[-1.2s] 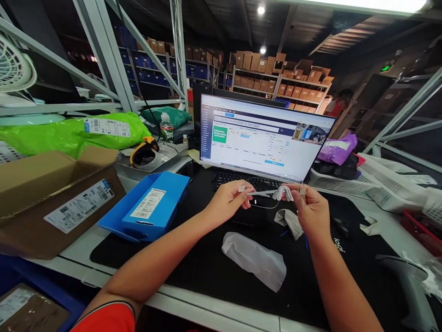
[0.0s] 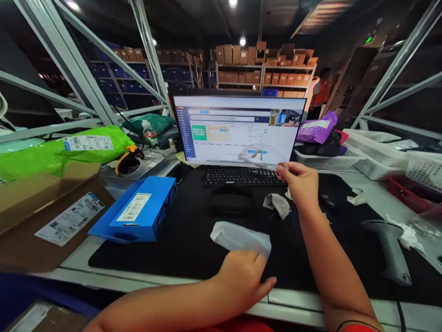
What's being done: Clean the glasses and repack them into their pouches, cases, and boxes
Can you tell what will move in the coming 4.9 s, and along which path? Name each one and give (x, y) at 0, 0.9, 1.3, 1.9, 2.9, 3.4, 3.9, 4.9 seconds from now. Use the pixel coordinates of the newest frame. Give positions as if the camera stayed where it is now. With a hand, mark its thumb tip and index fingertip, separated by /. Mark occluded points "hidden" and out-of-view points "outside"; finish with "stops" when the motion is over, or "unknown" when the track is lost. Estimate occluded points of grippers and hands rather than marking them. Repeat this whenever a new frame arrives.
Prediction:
clear sports glasses: (261, 159) (249, 173) (261, 221) (245, 264) (223, 256) hidden hidden hidden
white translucent sleeve: (241, 239) (217, 227) (208, 231) (208, 243) (195, 240) (221, 244) (315, 184) (304, 197)
grey pouch with blue drawstring: (277, 204) (277, 204) (277, 204) (277, 204) (277, 204) (277, 204) (277, 204) (220, 174)
left hand: (270, 274)/(260, 266) (214, 240)/(217, 246) (212, 248)/(215, 251) (222, 268)/(226, 267) (205, 265)/(208, 264) (232, 289)/(234, 290) (282, 243)/(277, 236) (236, 186)/(240, 191)
right hand: (276, 167)/(277, 164) (271, 179)/(271, 176) (290, 228)/(288, 229) (265, 270)/(253, 266) (234, 260)/(229, 259) (234, 262)/(227, 259) (318, 200)/(325, 193) (307, 210)/(312, 202)

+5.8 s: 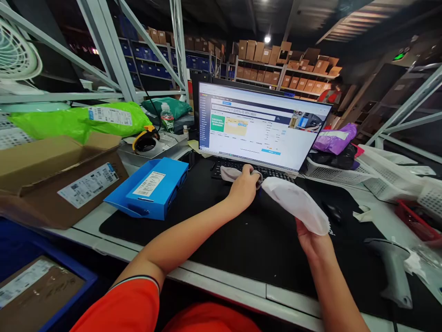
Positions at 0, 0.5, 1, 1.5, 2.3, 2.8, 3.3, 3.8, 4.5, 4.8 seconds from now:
white translucent sleeve: (297, 203) (297, 207) (289, 213) (283, 215) (298, 219) (290, 227) (289, 232) (287, 224) (272, 241) (253, 256)
grey pouch with blue drawstring: (231, 173) (244, 174) (249, 176) (265, 180) (269, 189) (274, 187) (267, 194) (269, 196) (266, 209) (227, 217)
left hand: (252, 181)/(259, 179) (259, 197)/(272, 183) (260, 201)/(275, 180) (264, 207)/(286, 189) (269, 219)/(294, 196) (270, 226)/(300, 217) (271, 228)/(299, 218) (263, 206)/(259, 205) (258, 235)/(258, 243) (239, 256)/(236, 263)
right hand: (310, 209)/(312, 199) (304, 214)/(306, 205) (295, 227)/(290, 228) (292, 222)/(284, 218) (297, 223)/(293, 218) (288, 227)/(286, 232) (280, 228)/(279, 234) (279, 224)/(275, 215) (278, 231)/(274, 241) (248, 237)/(245, 246)

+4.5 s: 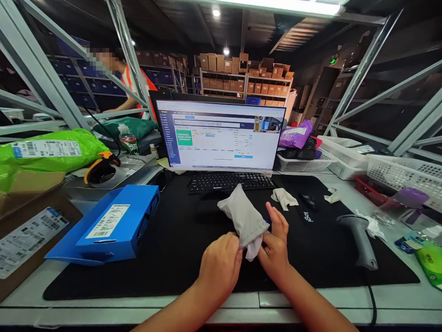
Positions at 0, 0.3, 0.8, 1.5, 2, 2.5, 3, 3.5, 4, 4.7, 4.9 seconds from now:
white translucent sleeve: (254, 247) (235, 271) hidden hidden hidden hidden hidden hidden hidden hidden hidden
grey pouch with blue drawstring: (243, 216) (205, 236) (196, 243) (201, 241) (214, 241) (216, 241) (209, 254) (231, 230) (215, 241) (224, 239) (216, 233)
black zippered glasses case: (211, 207) (211, 207) (211, 207) (211, 207) (211, 207) (211, 207) (211, 207) (211, 216) (224, 266) (229, 244) (224, 240)
left hand: (237, 246)/(240, 255) (219, 276)/(219, 284) (192, 284)/(193, 281) (191, 287)/(185, 310) (190, 288)/(186, 305) (198, 238)/(196, 248) (197, 223)/(196, 222) (206, 235)/(214, 236) (212, 266)/(221, 257) (218, 266)/(207, 243) (220, 266)/(208, 239)
right hand: (258, 235)/(256, 247) (228, 251)/(227, 262) (216, 253)/(212, 254) (231, 243)/(231, 234) (255, 207)/(257, 211) (217, 261)/(221, 220) (222, 254)/(213, 241) (244, 233)/(232, 216) (231, 237)/(221, 231) (230, 253)/(219, 232) (223, 259)/(212, 231)

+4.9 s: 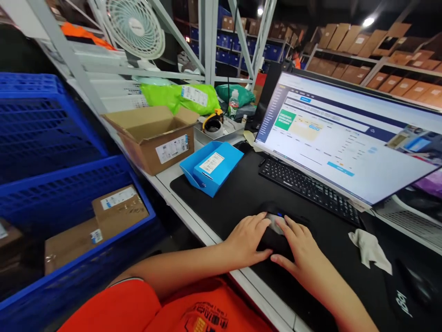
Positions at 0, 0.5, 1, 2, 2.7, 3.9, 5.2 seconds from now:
grey pouch with blue drawstring: (275, 223) (288, 233) (288, 233) (279, 218) hidden hidden hidden
black zippered glasses case: (275, 232) (287, 240) (295, 233) (285, 223) (277, 214) (281, 191) (314, 213)
left hand: (270, 254)/(270, 224) (270, 249)/(271, 238) (276, 242)/(297, 208) (268, 229)/(287, 208) (267, 219)/(280, 201) (286, 221)/(278, 196) (301, 241)/(295, 198)
right hand: (277, 252)/(277, 220) (313, 256)/(312, 215) (318, 246)/(313, 208) (303, 216)/(299, 208) (303, 236)/(302, 235) (303, 226)/(297, 243) (362, 222)/(356, 242)

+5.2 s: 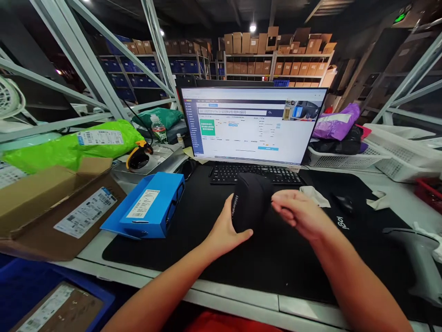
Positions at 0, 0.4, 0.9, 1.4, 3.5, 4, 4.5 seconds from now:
black zippered glasses case: (251, 203) (262, 229) (237, 219) (240, 215) hidden (268, 187) (251, 199)
blue glasses box: (145, 206) (145, 206) (145, 206) (152, 206) (203, 200) (220, 195) (222, 190)
left hand: (253, 233)/(238, 195) (241, 247)/(257, 207) (232, 251)/(226, 203) (135, 226)/(116, 225) (136, 253)/(121, 247) (171, 207)/(175, 188) (177, 204)/(181, 185)
right hand: (272, 196)/(278, 212) (282, 181)/(286, 198) (243, 230)/(250, 187) (247, 210)/(254, 185) unknown

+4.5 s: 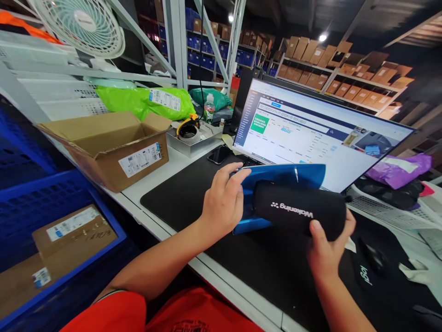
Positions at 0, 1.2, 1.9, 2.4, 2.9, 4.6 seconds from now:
black zippered glasses case: (299, 210) (263, 217) hidden hidden hidden hidden
blue glasses box: (273, 189) (272, 211) (269, 223) (257, 235) (261, 213) (241, 166)
grey barcode scanner: hidden outside outside outside outside (357, 268)
left hand: (237, 186)/(249, 171) (247, 181)/(251, 177) (232, 219)/(234, 209) unknown
right hand: (309, 221)/(339, 206) (285, 252)/(290, 254) (308, 243)/(308, 215) (278, 259)/(303, 236) (283, 225)/(281, 206) (331, 271)/(340, 286)

